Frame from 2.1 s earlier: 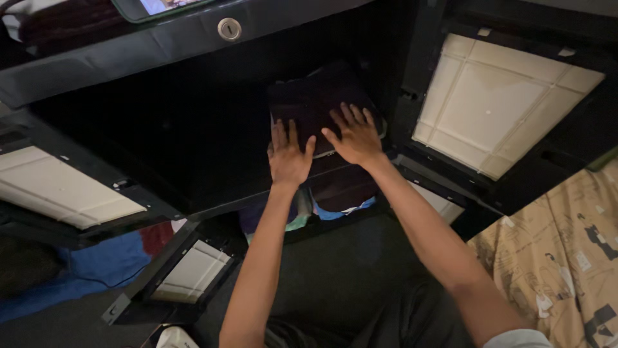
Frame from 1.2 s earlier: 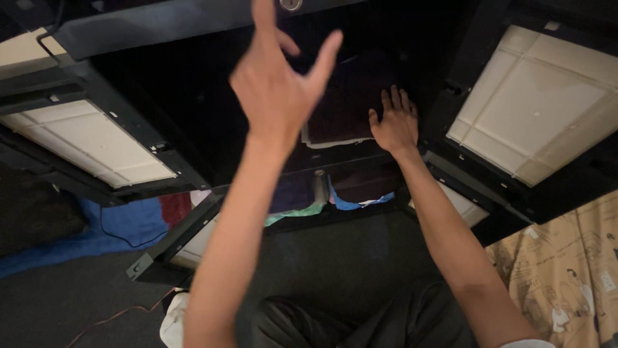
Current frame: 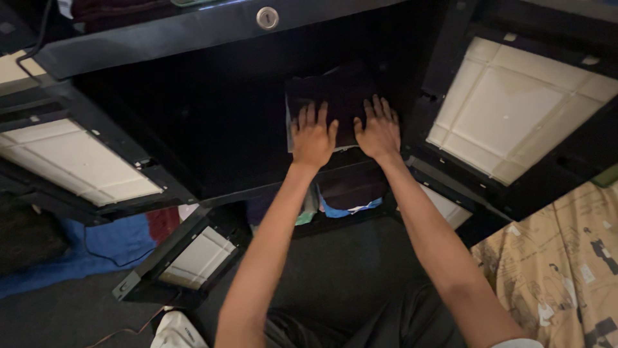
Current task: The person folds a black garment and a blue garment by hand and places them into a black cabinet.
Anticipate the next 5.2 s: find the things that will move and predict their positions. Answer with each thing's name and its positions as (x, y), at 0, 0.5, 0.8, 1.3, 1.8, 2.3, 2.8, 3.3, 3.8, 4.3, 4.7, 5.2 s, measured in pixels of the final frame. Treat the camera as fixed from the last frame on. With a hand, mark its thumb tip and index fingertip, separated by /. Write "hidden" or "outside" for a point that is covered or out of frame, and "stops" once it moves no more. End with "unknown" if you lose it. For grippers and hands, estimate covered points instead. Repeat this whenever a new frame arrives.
folded black garment: hidden hidden hidden outside outside outside outside outside outside (233, 342) (309, 290) (328, 272)
left hand: (335, 121)/(322, 104) (313, 136)/(294, 121) (300, 148)/(289, 129) (211, 279)/(190, 259) outside outside outside outside outside outside (265, 314)/(250, 296) (277, 258)/(274, 252)
right hand: (357, 119)/(368, 100) (357, 121)/(368, 102) (368, 126)/(370, 103) (329, 155)/(326, 142) outside outside outside outside outside (282, 347)/(278, 303) (329, 281)/(330, 265) (353, 258)/(354, 238)

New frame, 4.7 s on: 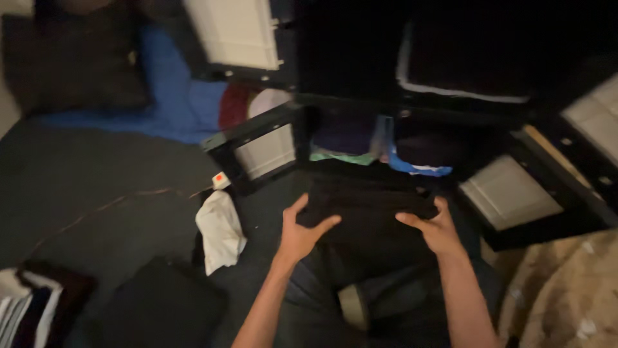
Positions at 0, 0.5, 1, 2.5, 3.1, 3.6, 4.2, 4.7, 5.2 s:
folded black garment: (369, 220) (392, 212) (400, 222) (400, 191) (390, 170) (395, 195) (394, 213) (400, 209) (400, 208)
left hand: (336, 219)/(323, 200) (365, 175)/(359, 170) (402, 208)/(408, 173) (385, 163)/(372, 149) (361, 135)/(355, 133) (378, 157)/(372, 151) (412, 184)/(392, 157) (385, 196)/(372, 166) (378, 195)/(370, 168)
right hand: (398, 218)/(402, 205) (427, 208)/(433, 191) (405, 203)/(408, 190) (449, 176)/(470, 175) (411, 213)/(428, 189) (433, 183)/(451, 169) (401, 189)/(407, 176) (420, 183)/(424, 169) (426, 182)/(432, 169)

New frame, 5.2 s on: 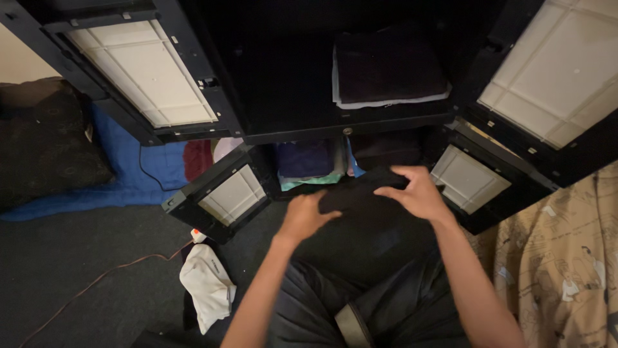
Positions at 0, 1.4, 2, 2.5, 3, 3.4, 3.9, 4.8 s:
folded black garment: (365, 220) (350, 226) (347, 227) (348, 224) (349, 218) (345, 212) (346, 215) (356, 222)
left hand: (340, 213)/(328, 190) (331, 217)/(320, 199) (316, 211)/(310, 192) (303, 183)/(301, 179) (317, 201)/(311, 192) (327, 195)/(316, 176) (337, 195)/(327, 180) (353, 206)/(342, 193)
right hand: (377, 192)/(380, 178) (369, 207)/(369, 192) (377, 203)/(377, 187) (390, 195)/(392, 182) (392, 193)/(394, 180) (373, 218)/(375, 202) (361, 211)/(360, 193) (362, 185)/(363, 180)

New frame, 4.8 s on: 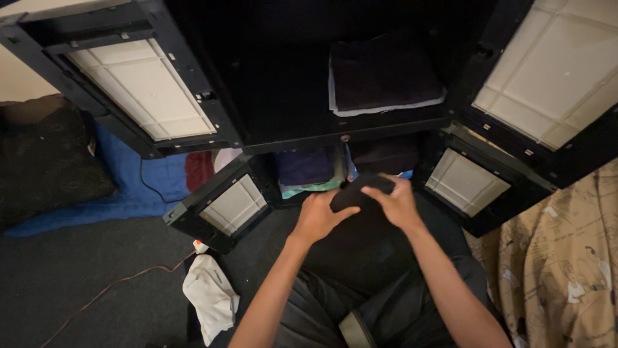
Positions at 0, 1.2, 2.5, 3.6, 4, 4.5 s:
folded black garment: (359, 226) (358, 211) (362, 238) (359, 230) stops
left hand: (356, 211)/(345, 199) (320, 194)/(311, 190) (359, 183)/(352, 183) (361, 198)/(345, 178) (342, 218)/(324, 195) (346, 217)/(334, 194)
right hand: (364, 190)/(366, 185) (406, 168)/(408, 163) (355, 201)/(360, 201) (357, 199)/(359, 192) (374, 196)/(373, 188) (376, 197)/(376, 192)

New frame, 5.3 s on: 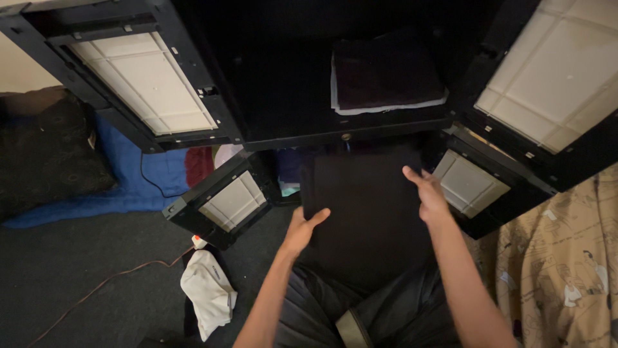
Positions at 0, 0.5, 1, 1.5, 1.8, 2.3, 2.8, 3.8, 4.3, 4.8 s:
folded black garment: (363, 209) (340, 199) (355, 208) (355, 209) (360, 210) (352, 197) (361, 206) (371, 215) (369, 197) (372, 229)
left hand: (325, 211)/(326, 207) (340, 200)/(334, 194) (337, 194)/(339, 201) (353, 198)/(346, 196) (343, 201)/(339, 198) (266, 197)/(271, 198) (319, 193)/(310, 197) (378, 170)/(352, 147) (398, 238)/(374, 199) (358, 206)/(347, 175)
right hand: (403, 169)/(422, 172) (349, 205)/(351, 189) (372, 207)/(360, 210) (365, 200)/(352, 206) (381, 201)/(367, 205) (446, 182)/(432, 184) (412, 186)/(397, 190) (383, 204)/(371, 207) (400, 188)/(385, 191) (400, 213)/(393, 204)

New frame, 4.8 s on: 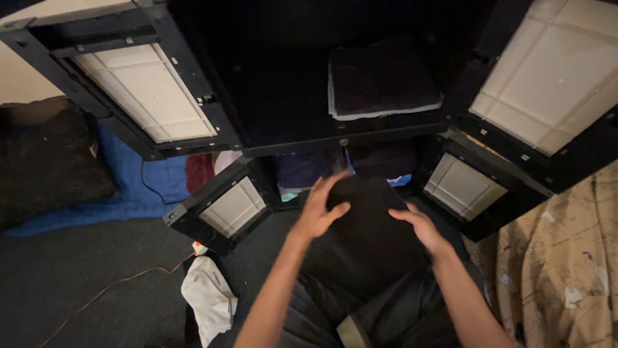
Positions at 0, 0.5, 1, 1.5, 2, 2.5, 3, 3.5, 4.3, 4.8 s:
folded black garment: (367, 226) (356, 231) (362, 234) (366, 231) (366, 241) (361, 229) (359, 234) (360, 227) (365, 226) (368, 206)
left hand: (352, 203)/(342, 173) (345, 206)/(332, 197) (354, 225)/(340, 199) (329, 236)/(317, 216) (362, 232)/(351, 202) (313, 205)/(308, 197) (350, 206)/(342, 192) (331, 224)/(316, 205) (326, 215)/(321, 202) (334, 214)/(324, 198)
right hand: (395, 211)/(388, 202) (378, 219)/(367, 195) (369, 217)/(367, 195) (401, 205)/(396, 187) (374, 221)/(369, 204) (405, 208)/(406, 191) (359, 215)/(362, 202) (381, 202)/(383, 191) (397, 198)/(399, 187) (411, 189)/(415, 174)

